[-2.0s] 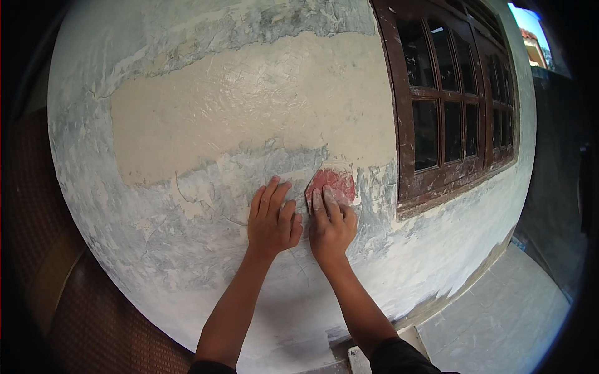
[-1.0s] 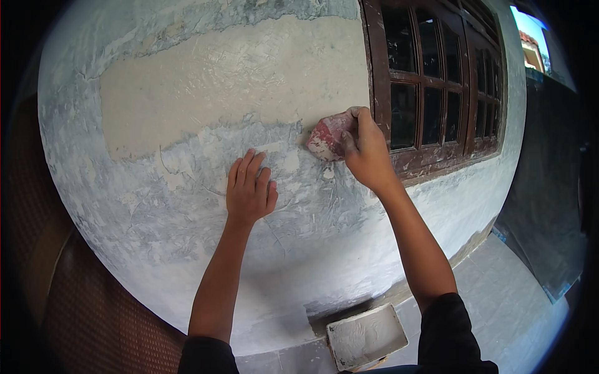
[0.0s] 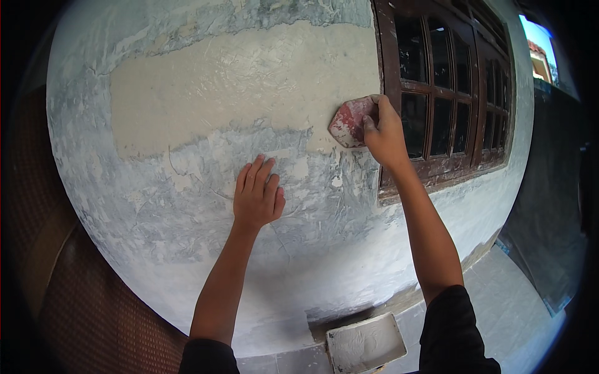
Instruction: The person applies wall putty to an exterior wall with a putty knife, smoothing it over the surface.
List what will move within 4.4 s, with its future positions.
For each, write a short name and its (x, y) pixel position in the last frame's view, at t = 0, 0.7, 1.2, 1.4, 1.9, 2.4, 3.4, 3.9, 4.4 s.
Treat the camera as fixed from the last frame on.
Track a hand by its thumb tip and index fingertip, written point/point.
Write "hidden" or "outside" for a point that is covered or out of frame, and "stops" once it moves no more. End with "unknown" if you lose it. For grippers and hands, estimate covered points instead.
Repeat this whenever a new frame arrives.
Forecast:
red plastic putty scraper: (354, 122) (347, 141) (355, 156) (348, 155) (360, 170) (361, 153) (369, 142) (378, 142) (357, 152)
right hand: (363, 120)/(364, 103) (363, 139)/(367, 127) (366, 156)/(374, 148) (360, 156)/(368, 148) (367, 168)/(375, 162) (374, 152)/(381, 144) (379, 139)/(382, 128) (384, 139)/(386, 129) (367, 151)/(370, 141)

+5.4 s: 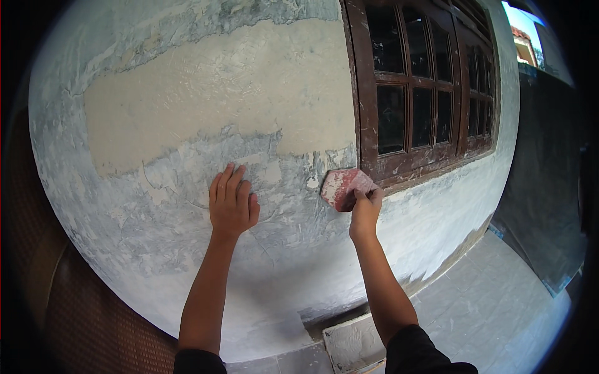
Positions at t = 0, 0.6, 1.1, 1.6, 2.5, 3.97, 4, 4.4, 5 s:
red plastic putty scraper: (346, 189) (360, 161) (373, 176) (374, 230) (385, 324) (371, 341) (371, 342) (365, 347) (353, 357)
left hand: (250, 194)/(247, 183) (250, 194)/(247, 182) (251, 193)/(248, 181) (289, 232)/(288, 221) (342, 358)/(346, 350) outside/(341, 367) outside/(342, 367) outside/(341, 369) outside/(336, 369)
right hand: (356, 187)/(360, 182) (372, 161)/(377, 156) (383, 174)/(386, 172) (385, 234)/(386, 228) (392, 323)/(392, 320) (376, 340)/(377, 335) (376, 341)/(377, 335) (371, 345)/(372, 343) (360, 355)/(359, 353)

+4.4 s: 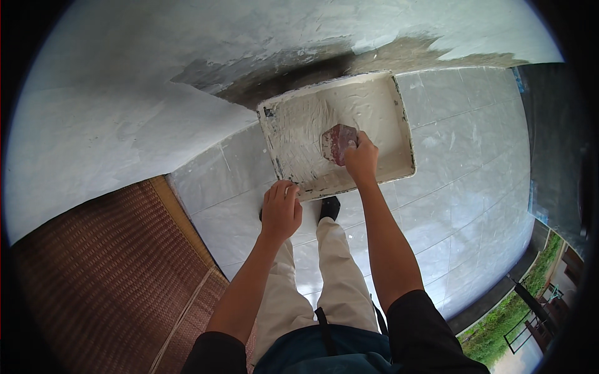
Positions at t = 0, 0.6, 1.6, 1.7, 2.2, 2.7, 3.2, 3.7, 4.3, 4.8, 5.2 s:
red plastic putty scraper: (340, 144) (319, 160) hidden hidden hidden hidden hidden hidden hidden hidden hidden
right hand: (351, 144)/(353, 138) (331, 159)/(330, 152) unknown

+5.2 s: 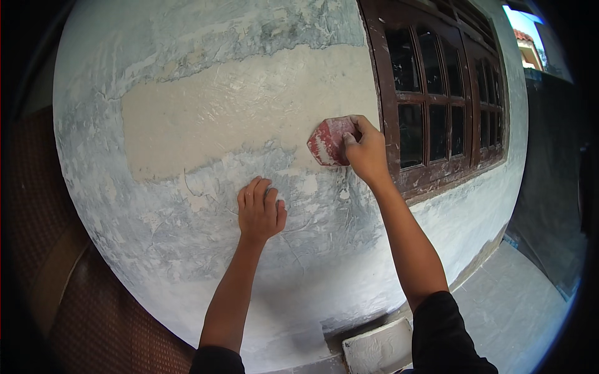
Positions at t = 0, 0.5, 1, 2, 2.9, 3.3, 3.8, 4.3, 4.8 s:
red plastic putty scraper: (333, 141) (324, 148) (345, 139) (320, 148) (333, 152) (338, 152) (339, 150) (338, 149) (349, 136)
right hand: (343, 137)/(343, 123) (344, 140)/(343, 125) (356, 135)/(355, 121) (341, 141)/(342, 127) (354, 148)/(357, 136) (356, 146)/(356, 133) (359, 142)/(360, 128) (358, 140)/(359, 126) (360, 131)/(359, 116)

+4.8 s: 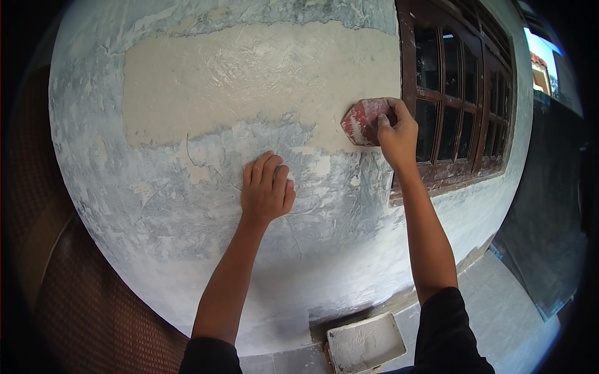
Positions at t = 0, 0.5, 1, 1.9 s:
red plastic putty scraper: (367, 122) (374, 109) (350, 148) (309, 146)
left hand: (286, 182)/(285, 169) (288, 182)/(285, 170) (286, 180)/(283, 167) (278, 182)/(270, 168)
right hand: (380, 118)/(380, 104) (390, 102)/(388, 88) (342, 168)/(347, 166) (292, 163)/(294, 161)

